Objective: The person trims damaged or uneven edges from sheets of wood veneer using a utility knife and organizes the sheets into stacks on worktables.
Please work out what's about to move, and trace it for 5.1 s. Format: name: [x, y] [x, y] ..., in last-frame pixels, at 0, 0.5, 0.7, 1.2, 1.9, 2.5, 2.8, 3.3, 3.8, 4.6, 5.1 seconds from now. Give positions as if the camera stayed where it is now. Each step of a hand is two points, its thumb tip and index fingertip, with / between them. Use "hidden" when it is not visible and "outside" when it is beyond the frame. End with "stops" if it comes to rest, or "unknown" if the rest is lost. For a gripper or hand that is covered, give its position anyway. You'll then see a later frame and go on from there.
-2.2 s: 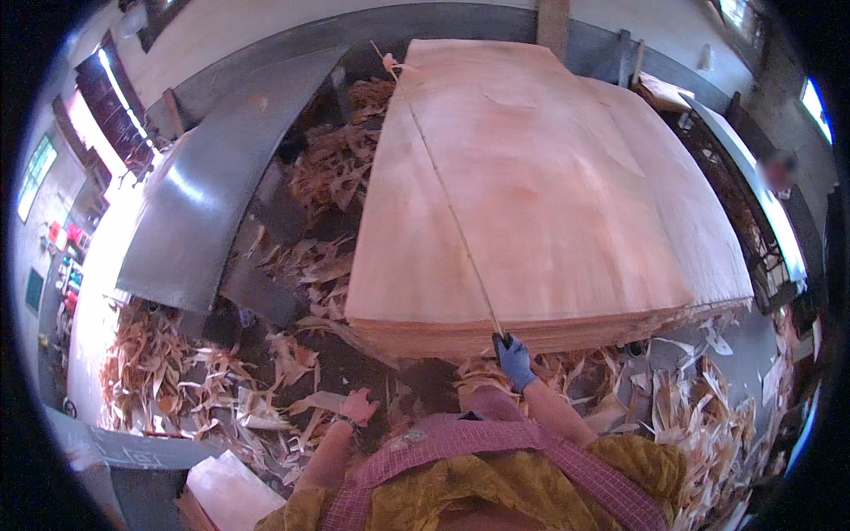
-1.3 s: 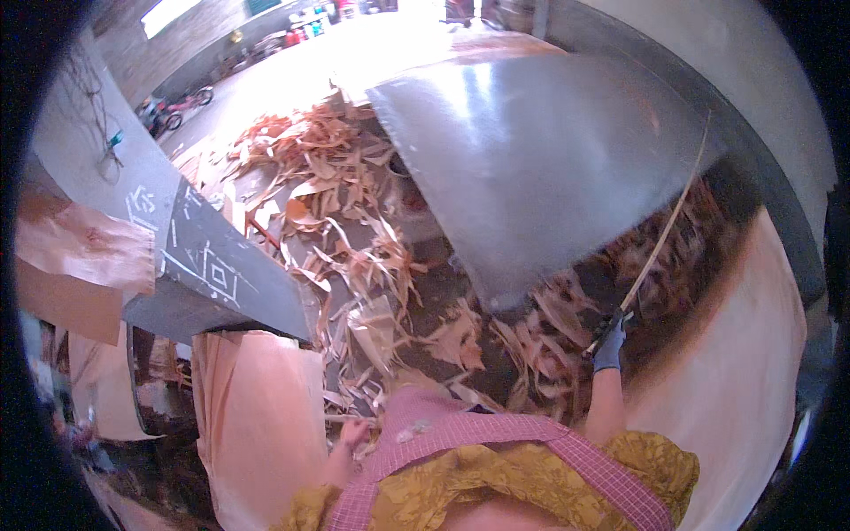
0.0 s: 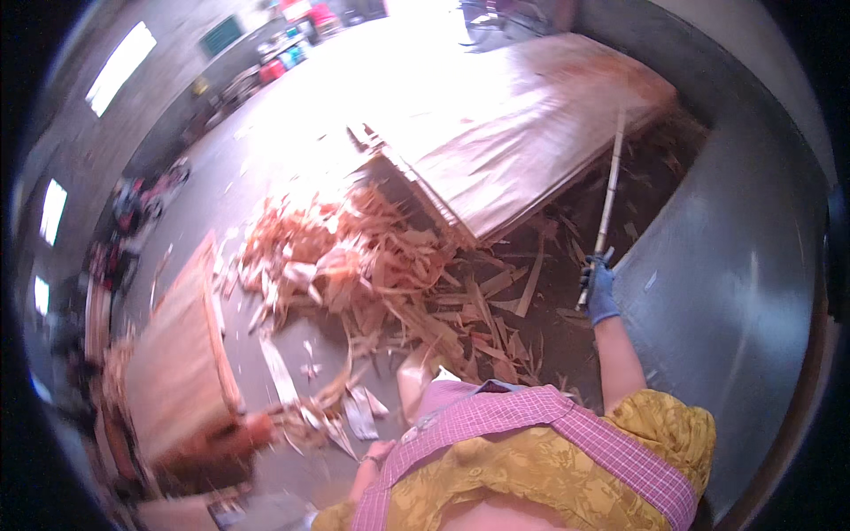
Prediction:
long thin bamboo stick: [610, 199] [501, 148] [479, 156] [482, 129] hidden hidden hidden hidden hidden hidden hidden
utility knife: [586, 288] [482, 223] [499, 218] [473, 178] [414, 88] [423, 120] [459, 127] [525, 219] [681, 380] [720, 470] [717, 468]
large veneer sheet with a hole: [518, 126] [518, 126] [518, 126] [476, 99] [424, 45] [424, 43] [435, 46] [496, 76] [660, 154] [768, 274] [778, 301]
left hand: [395, 441]/[393, 447] [453, 214]/[450, 222] [421, 209]/[416, 214] [401, 174]/[393, 177] [416, 168]/[411, 172] [402, 113]/[399, 118] [379, 113]/[391, 124] [437, 136]/[441, 140] [591, 192]/[596, 198] [631, 308]/[627, 315] [643, 328]/[640, 335]
right hand: [597, 254]/[590, 259] [478, 216]/[486, 220] [490, 211]/[515, 224] [467, 177]/[485, 174] [406, 88]/[420, 84] [420, 115]/[424, 120] [452, 120]/[460, 127] [507, 197]/[535, 211] [674, 353]/[681, 361] [719, 458]/[728, 460] [728, 455]/[725, 458]

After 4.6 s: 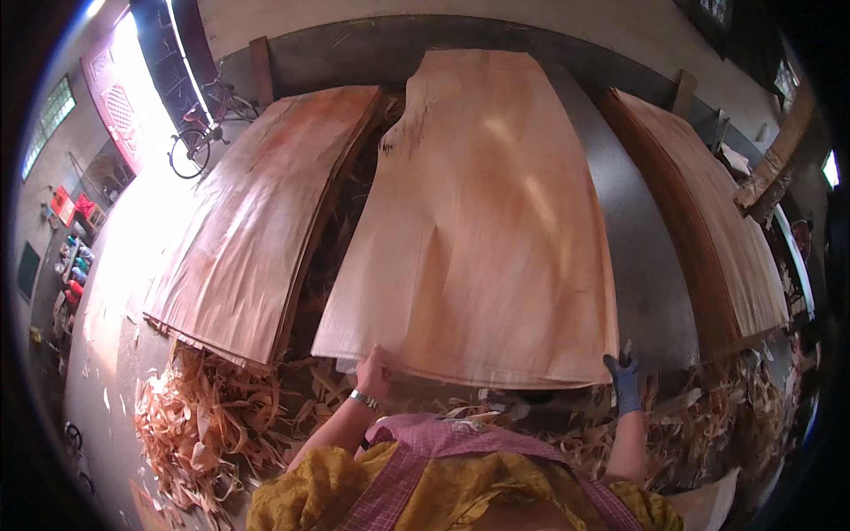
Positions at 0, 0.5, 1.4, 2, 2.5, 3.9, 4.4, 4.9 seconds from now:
long thin bamboo stick: hidden hidden [631, 221] [672, 242] [638, 230] [683, 234] [697, 231] [705, 233]
utility knife: [624, 360] [627, 349] [631, 361] [674, 386] [630, 352] [678, 323] [680, 336] [692, 334]
large veneer sheet with a hole: [478, 206] [504, 206] [516, 211] [559, 215] [550, 217] [601, 235] [610, 232] [613, 232]
left hand: [377, 345]/[382, 350] [413, 342]/[416, 349] [409, 344]/[414, 350] [416, 339]/[417, 348] [419, 337]/[421, 345] [514, 321]/[517, 327] [525, 335]/[529, 341] [541, 339]/[542, 345]
right hand: [608, 357]/[626, 343] [625, 334]/[628, 334] [626, 356]/[624, 364] [671, 391]/[674, 394] [624, 350]/[637, 349] [676, 322]/[680, 320] [678, 336]/[685, 334] [691, 335]/[693, 335]

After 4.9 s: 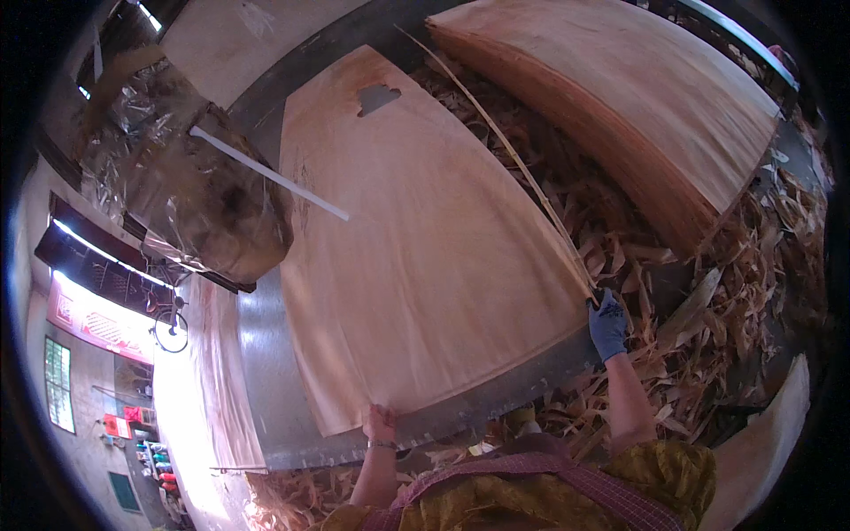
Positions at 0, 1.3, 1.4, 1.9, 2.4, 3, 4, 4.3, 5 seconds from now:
long thin bamboo stick: [511, 153] [381, 259] stops
utility knife: [598, 299] [553, 459] [577, 462] hidden hidden [394, 518] outside outside [415, 522]
large veneer sheet with a hole: [405, 239] [389, 249] stops
left hand: [372, 405]/[376, 409] [428, 420]/[427, 417] [469, 400]/[466, 390] [536, 384]/[520, 354] [539, 419]/[525, 402] outside outside outside outside
right hand: [596, 302]/[602, 297] [549, 460]/[556, 458] [570, 465]/[575, 463] [641, 452]/[644, 447] [623, 419]/[622, 413] [398, 522]/[399, 520] outside outside outside/[410, 521]

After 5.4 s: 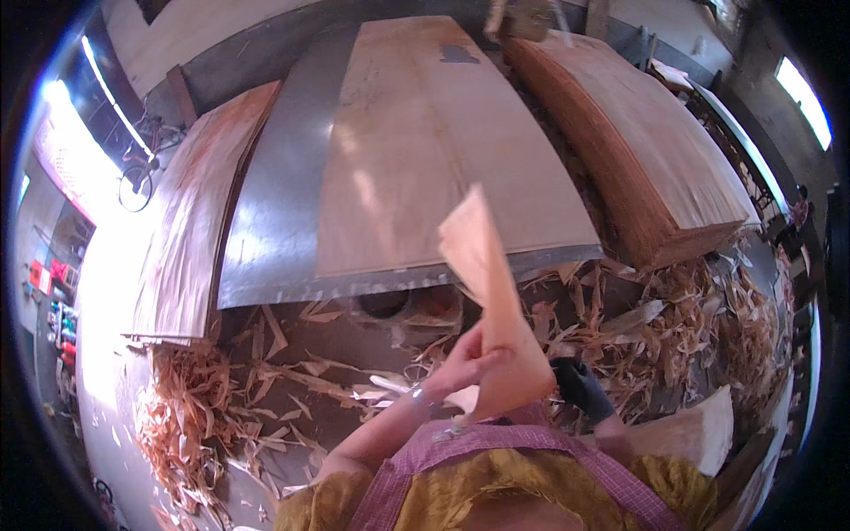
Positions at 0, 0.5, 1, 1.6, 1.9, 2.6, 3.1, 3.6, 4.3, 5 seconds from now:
utility knife: [564, 373] [686, 318] [683, 209] [612, 110] [583, 64] outside outside [504, 15] [485, 0] outside
small curled veneer piece: [498, 312] [696, 253] [678, 179] [598, 91] [554, 54] [500, 5] [480, 1] [480, 21] [469, 22] [444, 27]
left hand: [507, 354]/[509, 323] [704, 279]/[706, 260] [679, 180]/[676, 175] [611, 95]/[609, 91] [576, 67]/[568, 63] [513, 26]/[497, 29] [494, 15]/[477, 19] [484, 10]/[483, 14] [480, 20]/[472, 18] [485, 53]/[463, 60]
right hand: [564, 366]/[553, 365] [683, 308]/[680, 306] [680, 204]/[677, 203] [612, 108]/[611, 107] [583, 62]/[581, 61] outside outside [502, 16]/[496, 8] [486, 2]/outside outside

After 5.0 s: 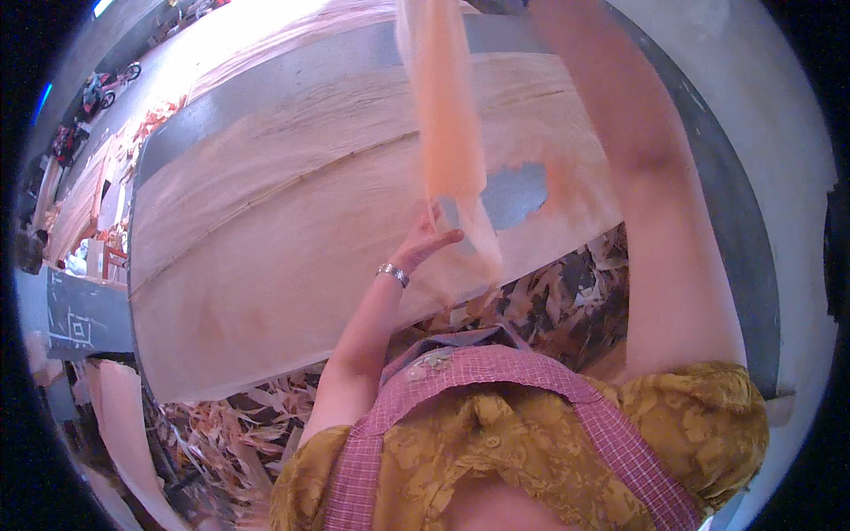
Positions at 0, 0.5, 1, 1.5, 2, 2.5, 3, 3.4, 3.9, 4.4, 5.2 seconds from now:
utility knife: [583, 73] [590, 52] [562, 192] [565, 197] [567, 186] [584, 224] [578, 199] [466, 237] [434, 262] [510, 250] [460, 196]
small curled veneer piece: [449, 113] [443, 103] [433, 165] [441, 210] [443, 170] [447, 216] [455, 229] [446, 232] stops
left hand: [469, 236]/[443, 198] [411, 191]/[413, 185] [309, 186]/[298, 151] [443, 217]/[443, 196] [436, 199]/[442, 180] [449, 255]/[452, 235] [448, 272]/[456, 250] [443, 270]/[426, 249] [423, 261]/[406, 249] [466, 237]/[440, 224] [485, 231]/[456, 218]
right hand: outside [612, 28]/[608, 31] [562, 170]/[556, 171] [560, 175]/[557, 176] [562, 159]/[561, 163] [576, 208]/[573, 216] [568, 204]/[568, 199] [478, 242]/[471, 234] [456, 270]/[447, 261] [527, 249]/[514, 245] [474, 193]/[467, 192]

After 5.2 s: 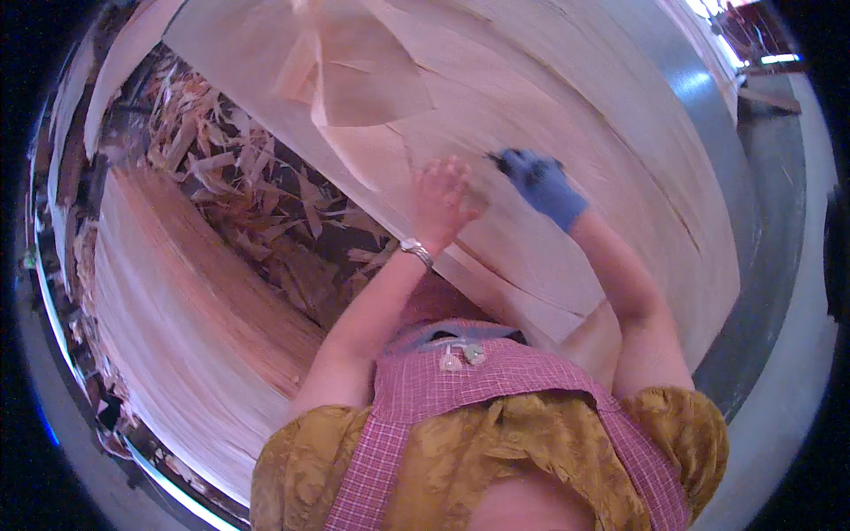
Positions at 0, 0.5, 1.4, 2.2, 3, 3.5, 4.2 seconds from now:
utility knife: [498, 159] [440, 129] [602, 233] [549, 338] [552, 260] [546, 253] [555, 264]
small curled veneer piece: [471, 179] [471, 179] [471, 179] [471, 179] [471, 179] [461, 146] [508, 50]
left hand: [474, 213]/[466, 168] [452, 150]/[433, 105] [593, 235]/[608, 207] [585, 273]/[608, 253] [438, 54]/[438, 32] [436, 40]/[434, 33] outside
right hand: [511, 174]/[509, 166] [452, 135]/[451, 131] [606, 249]/[609, 245] [545, 354]/[556, 345] [548, 260]/[558, 259] [544, 257]/[556, 254] [549, 266]/[562, 259]

